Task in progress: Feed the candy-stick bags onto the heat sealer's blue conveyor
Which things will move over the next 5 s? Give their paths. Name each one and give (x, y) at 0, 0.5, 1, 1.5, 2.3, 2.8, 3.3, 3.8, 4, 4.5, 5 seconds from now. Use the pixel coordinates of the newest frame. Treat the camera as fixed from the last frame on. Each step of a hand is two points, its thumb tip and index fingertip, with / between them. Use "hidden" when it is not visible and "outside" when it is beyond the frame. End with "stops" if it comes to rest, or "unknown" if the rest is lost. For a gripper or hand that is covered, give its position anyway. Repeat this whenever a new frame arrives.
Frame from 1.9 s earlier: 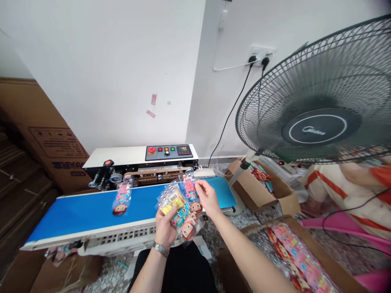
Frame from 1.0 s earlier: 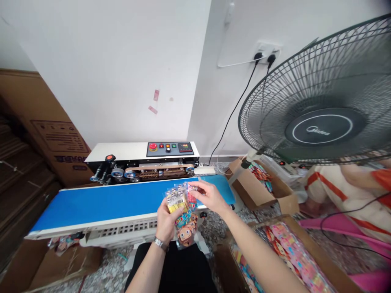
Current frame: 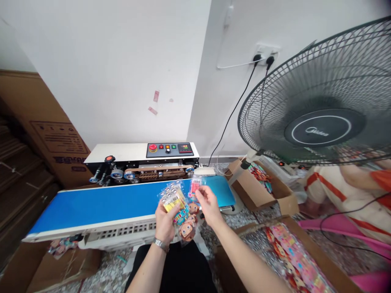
pink candy-stick bag: (194, 195) (194, 186) (155, 191) (155, 191) hidden hidden hidden hidden hidden hidden hidden
yellow candy-stick bag: hidden hidden (186, 196) (200, 186) (137, 194) (137, 194) hidden hidden hidden hidden hidden
orange candy-stick bag: hidden hidden hidden hidden (187, 192) (190, 195) (191, 196) (188, 194) (191, 192) (203, 185) (178, 184)
left hand: (179, 204)/(172, 196) (179, 204)/(173, 196) (180, 205)/(174, 196) (178, 203)/(173, 197) (180, 204)/(176, 196) (183, 208)/(179, 197) (183, 209)/(180, 199) (181, 206)/(177, 197) (179, 204)/(176, 196) stops
right hand: (198, 190)/(197, 190) (196, 180)/(197, 175) (188, 193)/(186, 192) (202, 177)/(200, 174) (188, 190)/(189, 184) (189, 191)/(186, 183) (192, 190)/(190, 183) (192, 193)/(191, 188) (194, 189)/(194, 190) (205, 178)/(204, 177) (186, 190)/(186, 188)

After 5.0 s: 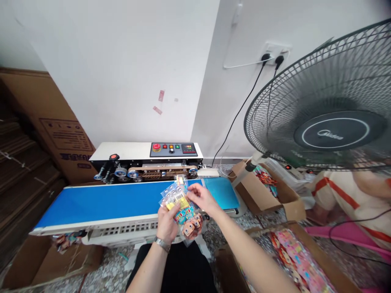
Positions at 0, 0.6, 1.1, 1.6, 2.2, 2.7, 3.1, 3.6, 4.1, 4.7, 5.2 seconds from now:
yellow candy-stick bag: hidden (208, 188) (178, 185) (178, 185) (178, 185) hidden hidden hidden hidden hidden hidden
yellow candy-stick bag: hidden hidden hidden (185, 202) (186, 203) (189, 206) (191, 203) (204, 187) (167, 188) stops
yellow-orange candy-stick bag: hidden hidden hidden hidden hidden hidden hidden (184, 205) (188, 205) (189, 206) (178, 198)
right hand: (189, 191)/(189, 188) (209, 177)/(208, 177) (186, 193)/(186, 190) (190, 194)/(188, 194) (189, 195)/(190, 190) (194, 196)/(189, 195) (193, 200)/(195, 200) (204, 176)/(205, 172) (187, 203)/(183, 190) (191, 202)/(192, 188) unknown

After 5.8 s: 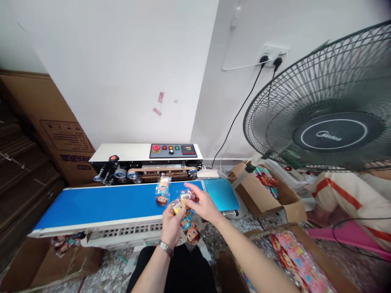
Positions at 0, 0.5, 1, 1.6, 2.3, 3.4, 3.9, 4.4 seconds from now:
yellow candy-stick bag: (187, 204) (208, 191) (179, 188) (179, 188) (179, 188) hidden hidden hidden
yellow candy-stick bag: hidden (182, 220) (183, 216) (187, 214) (189, 213) (181, 189) hidden hidden
bunch of yellow and orange candy-stick bags: hidden hidden hidden hidden hidden (265, 283) (265, 283) outside
left hand: (185, 205)/(182, 198) (182, 205)/(178, 202) (177, 201)/(179, 198) (185, 207)/(180, 198) (185, 206)/(179, 202) (187, 212)/(185, 209) (199, 221)/(196, 218) (200, 220)/(197, 217)
right hand: (187, 200)/(184, 189) (206, 181)/(208, 179) (190, 194)/(190, 184) (188, 216)/(188, 208) (188, 215)/(189, 211) (195, 215)/(194, 200) outside outside

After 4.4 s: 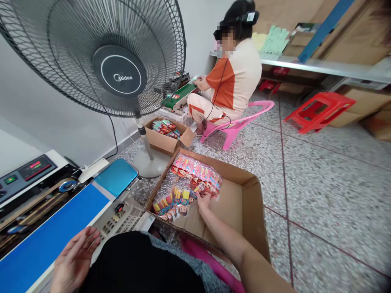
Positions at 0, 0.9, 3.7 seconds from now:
bunch of yellow and orange candy-stick bags: (185, 199) (181, 201) (194, 200)
left hand: (87, 232)/(88, 229) (83, 233)/(86, 227) (100, 223)/(104, 217)
right hand: (198, 191)/(202, 191) (185, 194)/(191, 188) (194, 191)/(201, 184)

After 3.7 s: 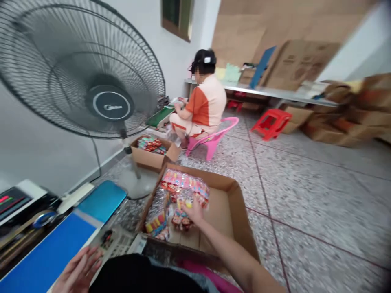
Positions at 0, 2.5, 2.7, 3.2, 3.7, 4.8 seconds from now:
bunch of yellow and orange candy-stick bags: (183, 212) hidden outside outside outside outside

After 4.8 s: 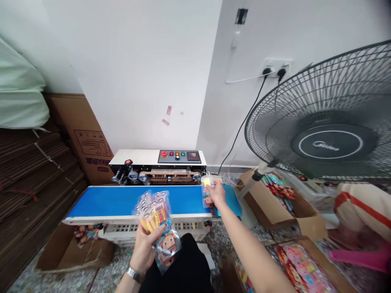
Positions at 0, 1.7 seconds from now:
bunch of yellow and orange candy-stick bags: (158, 227) (138, 233)
left hand: (164, 226)/(157, 216) (144, 245)/(134, 223)
right hand: (207, 185)/(211, 181) (156, 225)/(161, 214)

